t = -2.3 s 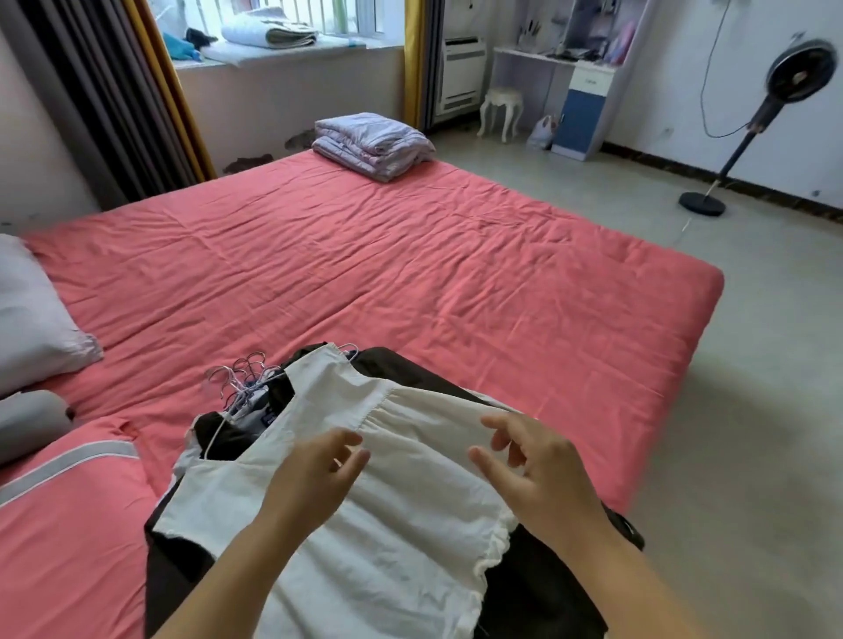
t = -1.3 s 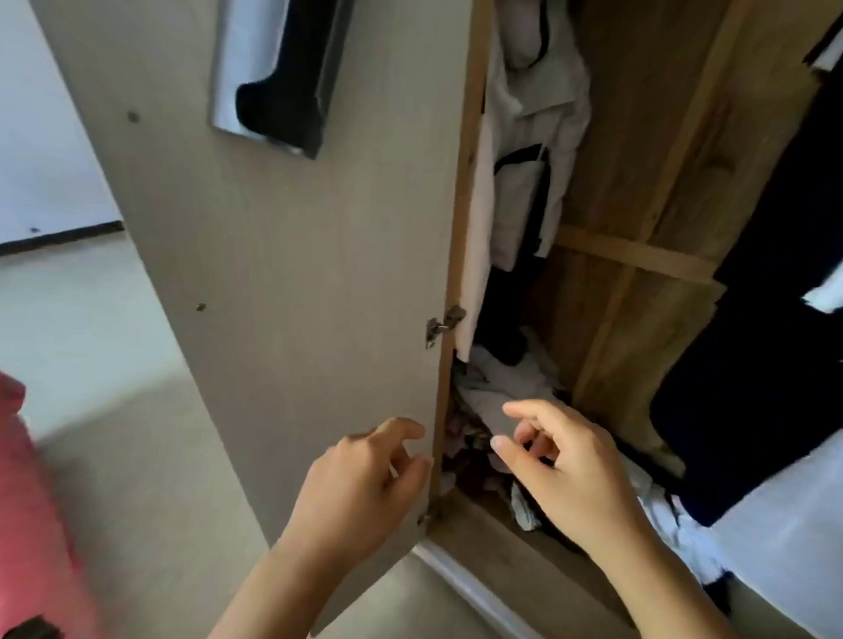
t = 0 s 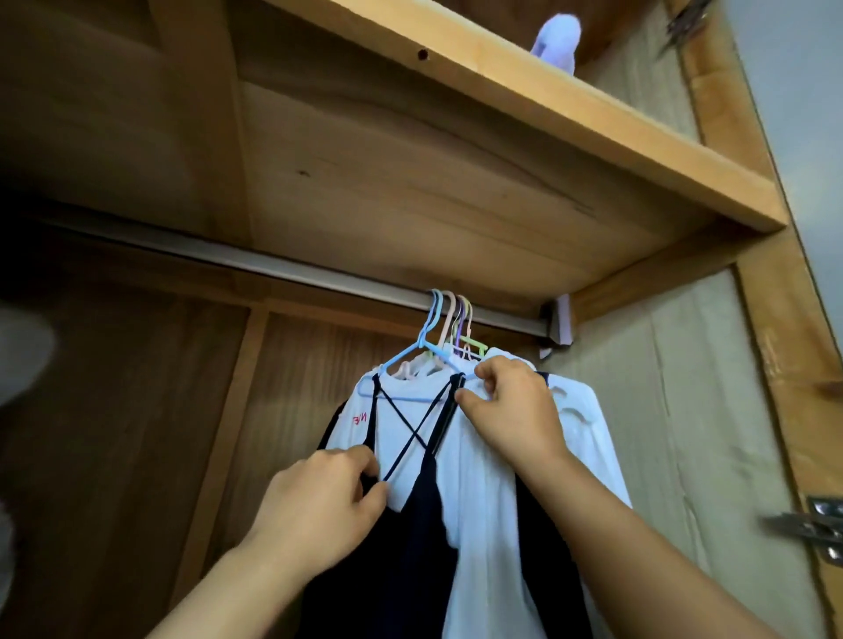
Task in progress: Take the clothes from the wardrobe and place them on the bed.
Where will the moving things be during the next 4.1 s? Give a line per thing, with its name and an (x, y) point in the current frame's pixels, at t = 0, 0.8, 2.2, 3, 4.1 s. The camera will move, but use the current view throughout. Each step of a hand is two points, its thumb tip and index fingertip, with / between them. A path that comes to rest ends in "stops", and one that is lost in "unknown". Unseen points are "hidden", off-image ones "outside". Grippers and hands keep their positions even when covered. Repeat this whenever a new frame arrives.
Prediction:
black strappy camisole on a wire hanger: (393, 560) (404, 479) hidden hidden hidden
left hand: (396, 467)/(385, 456) (387, 424)/(371, 418) unknown
right hand: (460, 385)/(474, 368) (477, 347)/(477, 351) unknown

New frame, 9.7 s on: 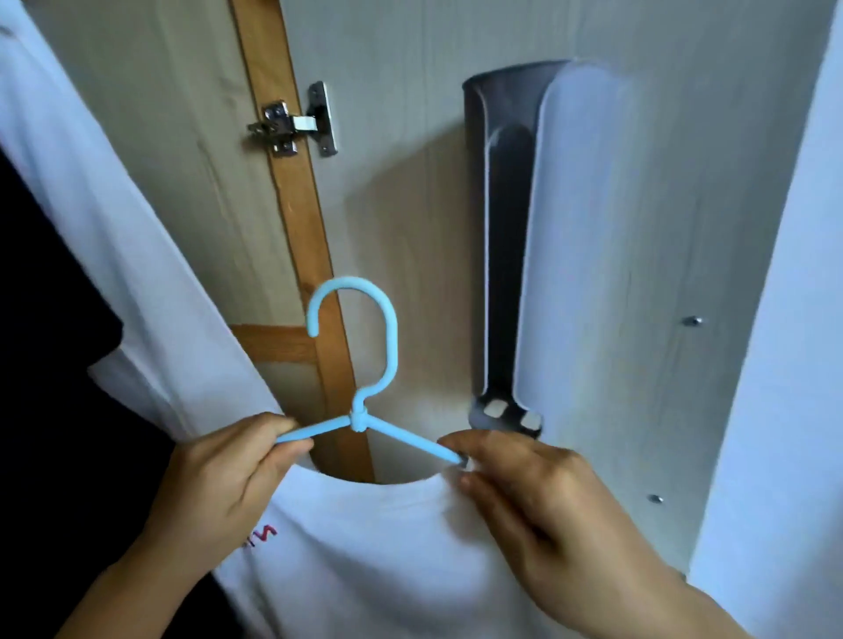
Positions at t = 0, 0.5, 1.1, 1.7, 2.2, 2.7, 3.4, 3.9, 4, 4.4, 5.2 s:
white T-shirt on a light blue hanger: (389, 567) outside outside hidden hidden hidden hidden hidden hidden hidden hidden
left hand: (302, 432)/(299, 434) (486, 501)/(477, 494) outside unknown
right hand: (459, 472)/(431, 444) (614, 596)/(619, 551) outside unknown

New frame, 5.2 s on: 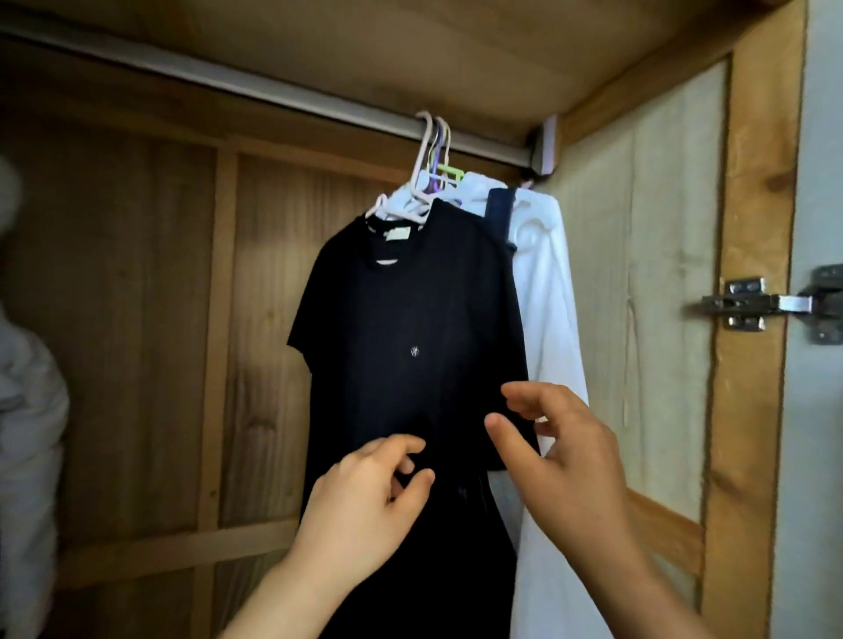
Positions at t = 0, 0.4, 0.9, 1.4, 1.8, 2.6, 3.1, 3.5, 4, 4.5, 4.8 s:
black T-shirt on a pink hanger: (408, 362) (408, 362) (403, 309) (399, 302) (388, 335) outside hidden hidden hidden hidden hidden
left hand: (434, 468)/(434, 438) (421, 307)/(419, 290) (395, 259)/(395, 249) (390, 263)/(391, 254) (368, 268)/(372, 252) outside unknown
right hand: (486, 419)/(492, 391) (457, 224)/(465, 206) (447, 208)/(460, 209) (452, 192)/(463, 192) (467, 248)/(462, 248) outside unknown

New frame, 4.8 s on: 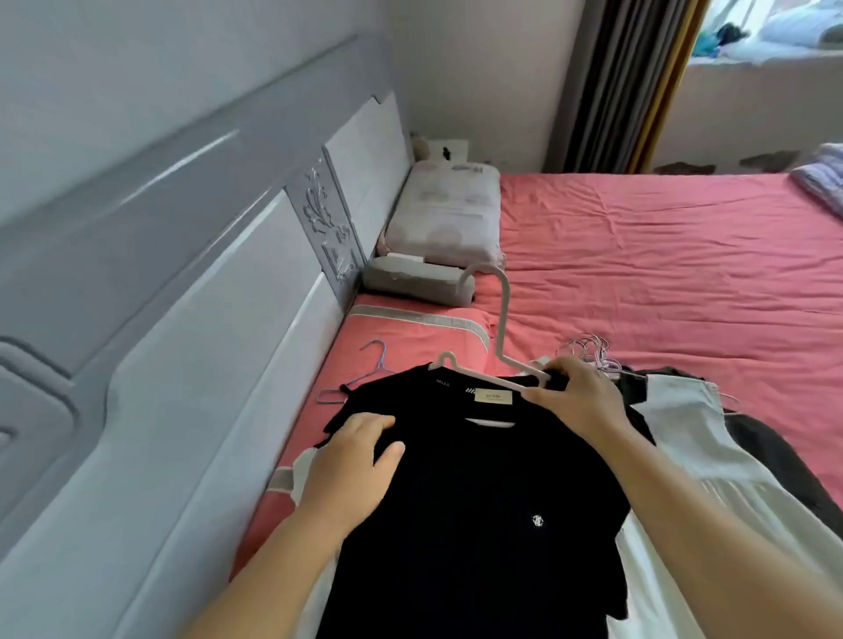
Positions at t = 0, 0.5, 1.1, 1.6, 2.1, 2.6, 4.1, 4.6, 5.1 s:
black T-shirt on a pink hanger: (474, 520) (495, 463) outside stops
left hand: (399, 438)/(396, 409) (457, 427)/(452, 413) (341, 528)/(339, 514) outside unknown
right hand: (522, 387)/(539, 373) (539, 411)/(547, 388) (387, 513)/(384, 500) outside unknown

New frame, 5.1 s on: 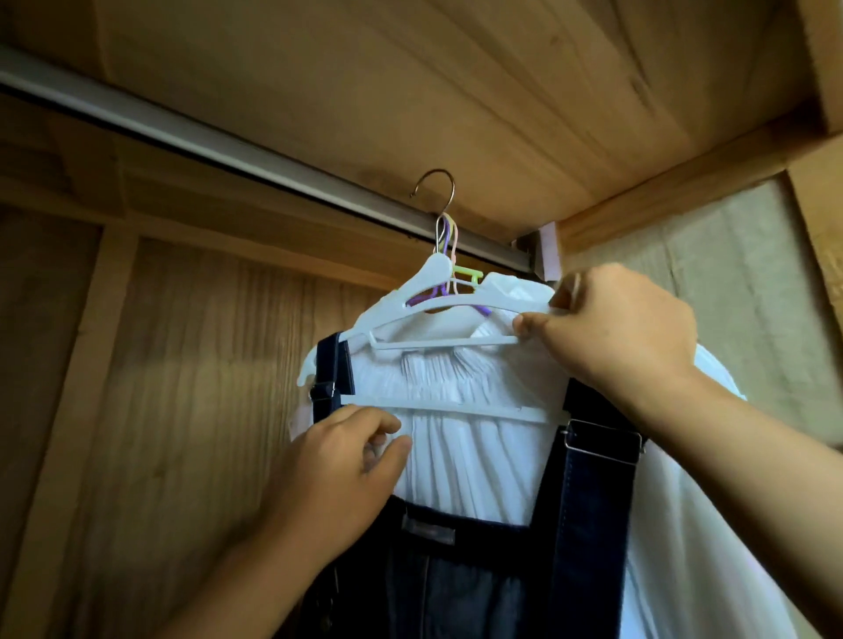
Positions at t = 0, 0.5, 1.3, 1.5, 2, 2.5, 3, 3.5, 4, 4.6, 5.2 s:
dark denim overalls on a white hanger: (468, 580) outside hidden hidden hidden hidden hidden hidden hidden hidden hidden
left hand: (413, 431)/(407, 432) (426, 480)/(385, 419) unknown
right hand: (515, 308)/(558, 317) (641, 495)/(716, 522) unknown

